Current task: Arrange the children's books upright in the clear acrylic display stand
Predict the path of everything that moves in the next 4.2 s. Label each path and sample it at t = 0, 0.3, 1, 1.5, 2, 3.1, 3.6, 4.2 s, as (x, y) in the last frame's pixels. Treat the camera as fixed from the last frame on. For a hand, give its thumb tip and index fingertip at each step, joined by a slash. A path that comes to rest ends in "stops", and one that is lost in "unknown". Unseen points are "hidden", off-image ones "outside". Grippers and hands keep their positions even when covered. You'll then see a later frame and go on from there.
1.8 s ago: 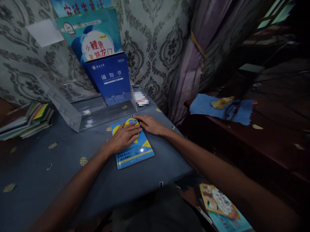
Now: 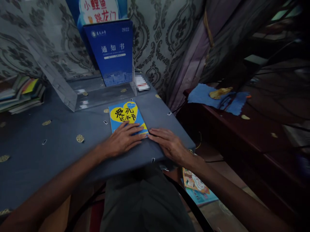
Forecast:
blue book with yellow heart: (127, 122) (127, 122) (127, 122) (127, 122) (127, 122) (130, 120) (130, 121) (117, 111)
left hand: (140, 142)/(146, 137) (139, 143)/(146, 139) (139, 142)/(145, 140) (139, 139)/(144, 136) (125, 123)/(129, 117) (119, 111)/(109, 100) (123, 115)/(120, 110) (111, 109)/(108, 103)
right hand: (157, 141)/(145, 137) (157, 144)/(143, 139) (156, 140)/(142, 139) (146, 126)/(137, 122) (130, 108)/(130, 102) (131, 110)/(130, 102) (133, 109)/(136, 98) (126, 103)/(124, 106)

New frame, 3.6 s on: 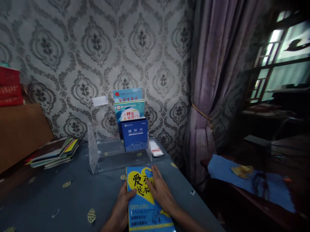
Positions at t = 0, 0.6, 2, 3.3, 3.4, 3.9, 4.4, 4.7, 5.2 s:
blue book with yellow heart: (146, 198) (133, 184) (128, 184) (137, 169) (137, 169) (137, 172) (136, 171) (136, 162) (137, 163)
left hand: (139, 188)/(135, 179) (128, 180)/(125, 168) (126, 179)/(125, 165) (129, 174)/(128, 162) (129, 173)/(127, 164) (127, 180)/(125, 172) (127, 180)/(123, 174) (126, 169)/(124, 164) (129, 170)/(127, 159)
right hand: (148, 179)/(150, 166) (143, 176)/(140, 176) (140, 184)/(137, 177) (145, 174)/(142, 164) (146, 173)/(142, 164) (148, 178)/(147, 174) (147, 176)/(146, 173) (145, 167)/(144, 163) (146, 167)/(145, 165)

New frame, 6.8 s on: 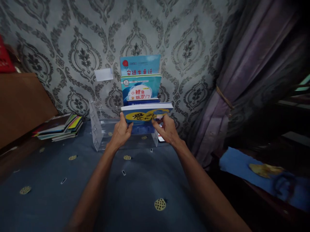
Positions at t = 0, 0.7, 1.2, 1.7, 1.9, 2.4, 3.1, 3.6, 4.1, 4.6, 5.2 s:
left hand: (132, 123)/(127, 110) (133, 122)/(125, 109) (134, 123)/(128, 110) (133, 122)/(131, 113) (133, 122)/(130, 114) (133, 122)/(130, 115) (129, 124)/(128, 114) (130, 125)/(129, 117) (132, 126)/(129, 115) (130, 125)/(131, 117) (133, 120)/(129, 106)
right hand: (152, 120)/(153, 116) (152, 119)/(152, 113) (153, 119)/(152, 115) (153, 119)/(153, 114) (152, 118)/(153, 113) (151, 118)/(153, 113) (154, 121)/(154, 111) (156, 121)/(155, 116) (155, 120)/(153, 117) (155, 121)/(153, 115) (154, 109)/(155, 103)

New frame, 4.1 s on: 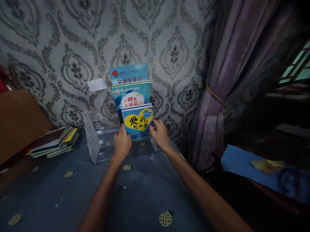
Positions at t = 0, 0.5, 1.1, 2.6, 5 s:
left hand: (128, 134)/(124, 123) (126, 133)/(127, 125) (128, 127)/(123, 114) (125, 127)/(127, 123) (122, 125)/(121, 115)
right hand: (151, 126)/(148, 122) (151, 126)/(148, 120) (148, 115)/(149, 108) (147, 120)/(151, 109) (147, 119)/(153, 108)

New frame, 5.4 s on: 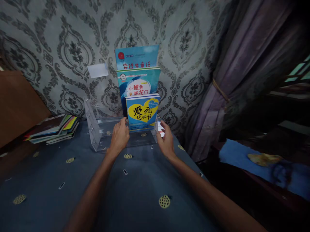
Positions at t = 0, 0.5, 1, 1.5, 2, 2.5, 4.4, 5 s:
dark brown book with white label: (50, 125) (50, 125) (50, 125) (50, 125) (50, 125) (50, 125) (51, 123) (55, 140)
left hand: (126, 127)/(127, 118) (124, 153)/(129, 144) (124, 154)/(129, 151) (124, 154)/(128, 153) (124, 154)/(128, 153) (124, 154)/(128, 152) (52, 124)/(46, 128) (62, 151)/(58, 153)
right hand: (157, 132)/(159, 121) (152, 150)/(148, 140) (150, 152)/(144, 145) (149, 153)/(144, 147) (149, 153)/(144, 149) (148, 153)/(144, 150) (148, 153)/(145, 152) (148, 154)/(144, 152)

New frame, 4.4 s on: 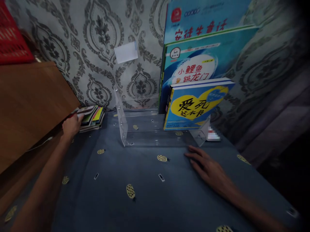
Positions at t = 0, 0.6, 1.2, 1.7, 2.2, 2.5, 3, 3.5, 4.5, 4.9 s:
dark brown book with white label: (81, 114) (86, 133) (99, 154) (101, 164) (115, 181) (134, 200) (179, 205) (205, 198) (198, 185) (198, 185)
left hand: (82, 116)/(77, 119) (93, 145)/(90, 145) (101, 140)/(100, 136) (102, 147)/(102, 142) (111, 161)/(111, 153) (126, 171)/(125, 161) (152, 167)/(154, 161) (179, 167)/(182, 162) (172, 117)/(168, 102) (171, 119)/(168, 101)
right hand: (189, 160)/(183, 156) (190, 161)/(182, 156) (189, 161)/(182, 156) (189, 161)/(180, 156) (190, 162)/(181, 157) (189, 163)/(180, 157) (184, 169)/(177, 166) (200, 156)/(194, 157) (217, 103)/(216, 90) (213, 104)/(216, 90)

